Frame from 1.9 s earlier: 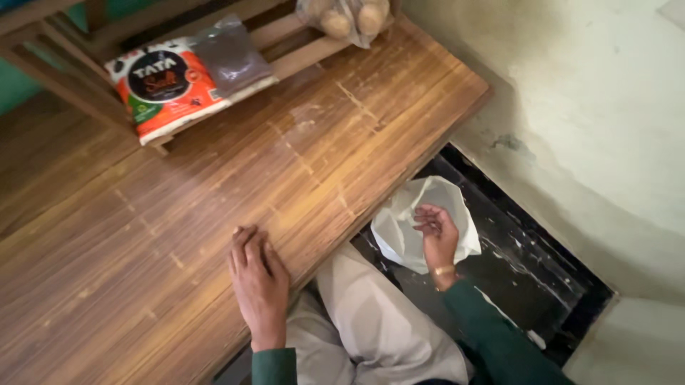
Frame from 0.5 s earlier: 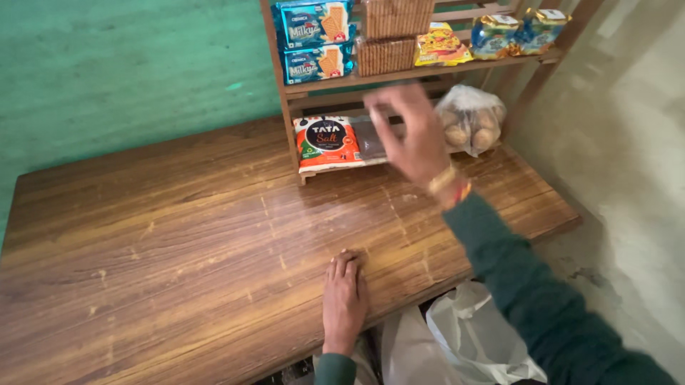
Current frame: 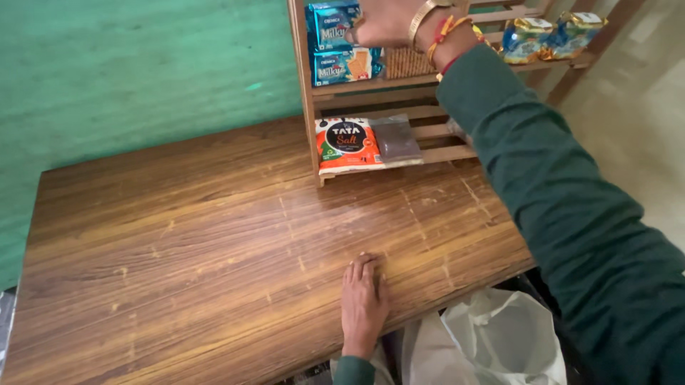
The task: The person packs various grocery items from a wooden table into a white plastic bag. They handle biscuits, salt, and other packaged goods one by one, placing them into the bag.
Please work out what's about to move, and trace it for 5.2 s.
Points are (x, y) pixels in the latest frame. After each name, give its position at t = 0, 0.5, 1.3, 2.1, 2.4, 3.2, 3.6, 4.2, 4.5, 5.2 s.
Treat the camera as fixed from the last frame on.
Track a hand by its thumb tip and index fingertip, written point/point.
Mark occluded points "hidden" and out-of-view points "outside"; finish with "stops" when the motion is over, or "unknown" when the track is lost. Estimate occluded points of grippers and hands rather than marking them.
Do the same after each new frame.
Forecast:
blue Milky biscuit packet: (337, 25) (351, 56) (374, 250) (417, 251) (523, 278) (514, 329) (497, 335) (487, 345) stops
left hand: (382, 278)/(378, 260) (380, 274)/(368, 254) (367, 249)/(352, 236) (394, 241)/(391, 239) (494, 279)/(486, 250) (516, 288)/(533, 267) (517, 285)/(535, 265) (515, 288)/(533, 268) (525, 298)/(538, 265) (426, 266)/(427, 252)
right hand: (344, 36)/(362, 14) (367, 74)/(363, 48) (393, 243)/(391, 221) (424, 258)/(427, 236) (530, 292)/(539, 273) (504, 332)/(522, 337) (484, 342)/(488, 351) (499, 334)/(495, 333) (508, 329)/(507, 320) (441, 273)/(441, 261)

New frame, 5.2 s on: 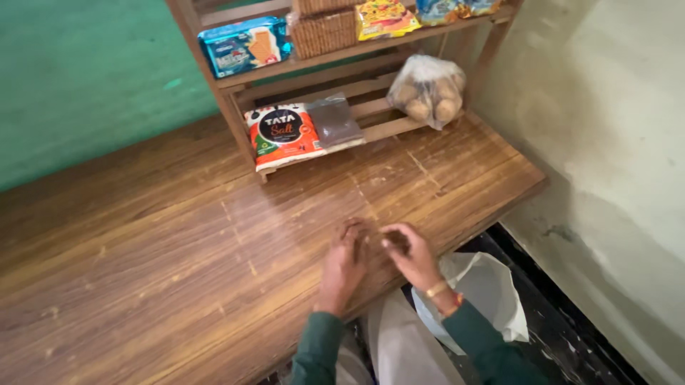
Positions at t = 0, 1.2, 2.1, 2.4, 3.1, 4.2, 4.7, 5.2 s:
clear bag of potatoes: (428, 91) (428, 91) (422, 105) (428, 202) (485, 266) (484, 283) (467, 275) (467, 299)
white plastic bag: (476, 299) (476, 299) (476, 299) (476, 299) (476, 299) (460, 288) (455, 288) (460, 299)
left hand: (365, 239)/(364, 226) (374, 206)/(365, 200) (379, 205)/(367, 185) (379, 210)/(373, 197) (449, 252)/(450, 237) (433, 287)/(435, 284) (445, 320)/(452, 309) (421, 310)/(410, 292)
right hand: (383, 242)/(383, 231) (403, 108)/(401, 91) (411, 74)/(421, 79) (445, 152)/(436, 164) (497, 246)/(482, 232) (494, 257)/(495, 272) (475, 269)/(487, 284) (467, 287)/(477, 286)

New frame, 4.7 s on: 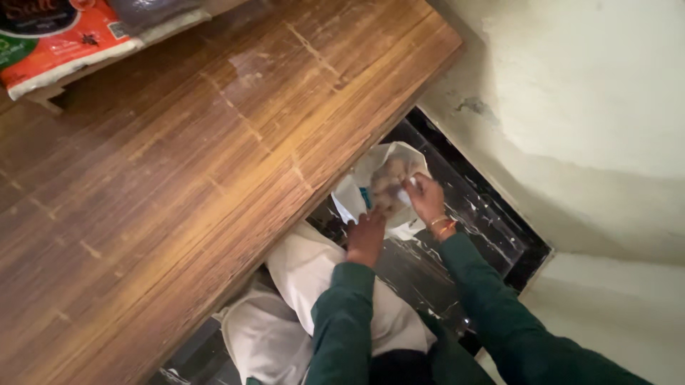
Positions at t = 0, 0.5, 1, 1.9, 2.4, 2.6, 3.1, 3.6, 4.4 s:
clear bag of potatoes: (394, 185) (397, 207) (385, 177) (393, 191) (397, 195) (393, 196) (397, 192) stops
white plastic bag: (382, 192) (387, 201) (386, 194) (392, 189) stops
left hand: (375, 231)/(381, 219) (350, 225)/(338, 208) (361, 223)/(362, 203) (361, 222)/(356, 197) (364, 230)/(354, 210) (361, 226)/(355, 210) (359, 221)/(358, 198) (367, 237)/(372, 207) (361, 224)/(355, 208)
right hand: (402, 178)/(414, 190) (394, 193)/(404, 189) (392, 155)/(405, 161) (392, 194)/(400, 189) (382, 207)/(377, 201) (380, 192)/(371, 183) (398, 157)/(382, 146) (394, 233)/(391, 215) (359, 227)/(357, 216)

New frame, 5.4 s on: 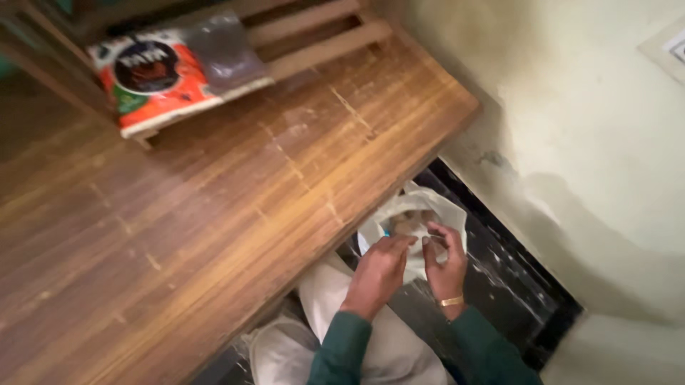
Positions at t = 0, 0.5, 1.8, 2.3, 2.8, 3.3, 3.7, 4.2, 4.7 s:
yellow Maggi noodle packet: hidden outside outside outside (289, 221) (292, 211) (354, 216) (446, 224) (412, 226)
white plastic bag: (415, 230) (415, 230) (415, 230) (415, 230) (415, 230) (415, 230) (415, 230) (415, 230) (400, 225)
left hand: (401, 255)/(410, 241) (261, 244)/(252, 226) (262, 247)/(247, 224) (264, 246)/(241, 223) (275, 218)/(301, 206) (285, 215)/(278, 203) (329, 210)/(329, 214) (419, 233)/(415, 224) (382, 265)/(392, 252)
right hand: (422, 239)/(428, 223) (289, 228)/(289, 211) outside outside (320, 235)/(306, 232) (310, 198)/(298, 198) (371, 207)/(360, 209) (452, 222)/(450, 216) (412, 222)/(418, 220)

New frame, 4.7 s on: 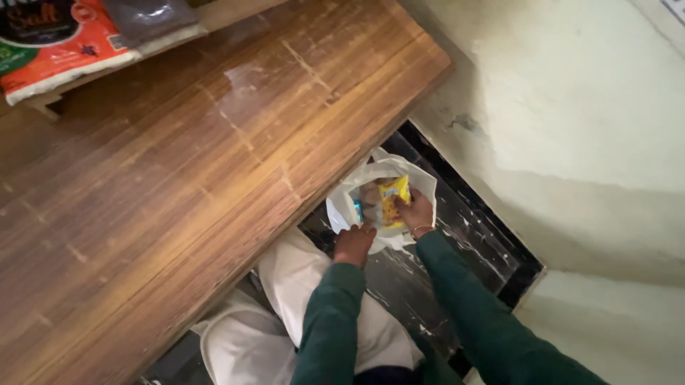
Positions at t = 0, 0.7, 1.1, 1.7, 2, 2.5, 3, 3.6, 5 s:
yellow Maggi noodle packet: (394, 201) (361, 201) (358, 202) (358, 202) (351, 203) (353, 203) (357, 196) (358, 207) (358, 207)
white plastic bag: (382, 201) (385, 195) (380, 196) (384, 197) (383, 197) (385, 198) (386, 207) (375, 209) (369, 276)
left hand: (364, 243)/(373, 229) (352, 226)/(351, 224) (351, 227)/(351, 224) (354, 227)/(354, 225) (355, 232)/(355, 229) (356, 234)/(356, 231) (346, 222)/(348, 211) (355, 217)/(354, 203) (184, 231)/(161, 215)
right hand: (394, 198)/(401, 195) (369, 192)/(375, 184) (377, 217)/(368, 207) (364, 217)/(360, 204) (342, 225)/(339, 200) (377, 233)/(373, 219) (362, 195)/(356, 170) (387, 251)/(382, 227) (235, 220)/(233, 209)

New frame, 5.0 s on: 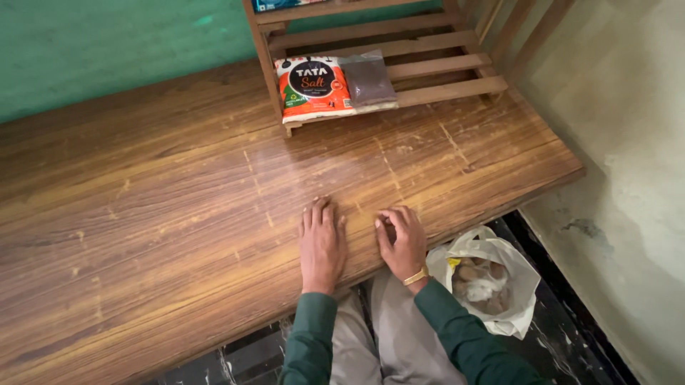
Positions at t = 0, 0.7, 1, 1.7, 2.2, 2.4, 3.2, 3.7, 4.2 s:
clear pack of brown biscuits: hidden outside outside outside (389, 93) (371, 179) (345, 193) (357, 195) (365, 199)
left hand: (342, 218)/(332, 203) (341, 221)/(333, 203) (342, 221)/(332, 205) (341, 216)/(333, 202) (340, 220)/(330, 201) (353, 223)/(325, 190) (339, 198)/(329, 184) (353, 204)/(335, 188) (365, 212)/(333, 182)
right hand: (377, 222)/(378, 213) (420, 39)/(425, 21) unknown

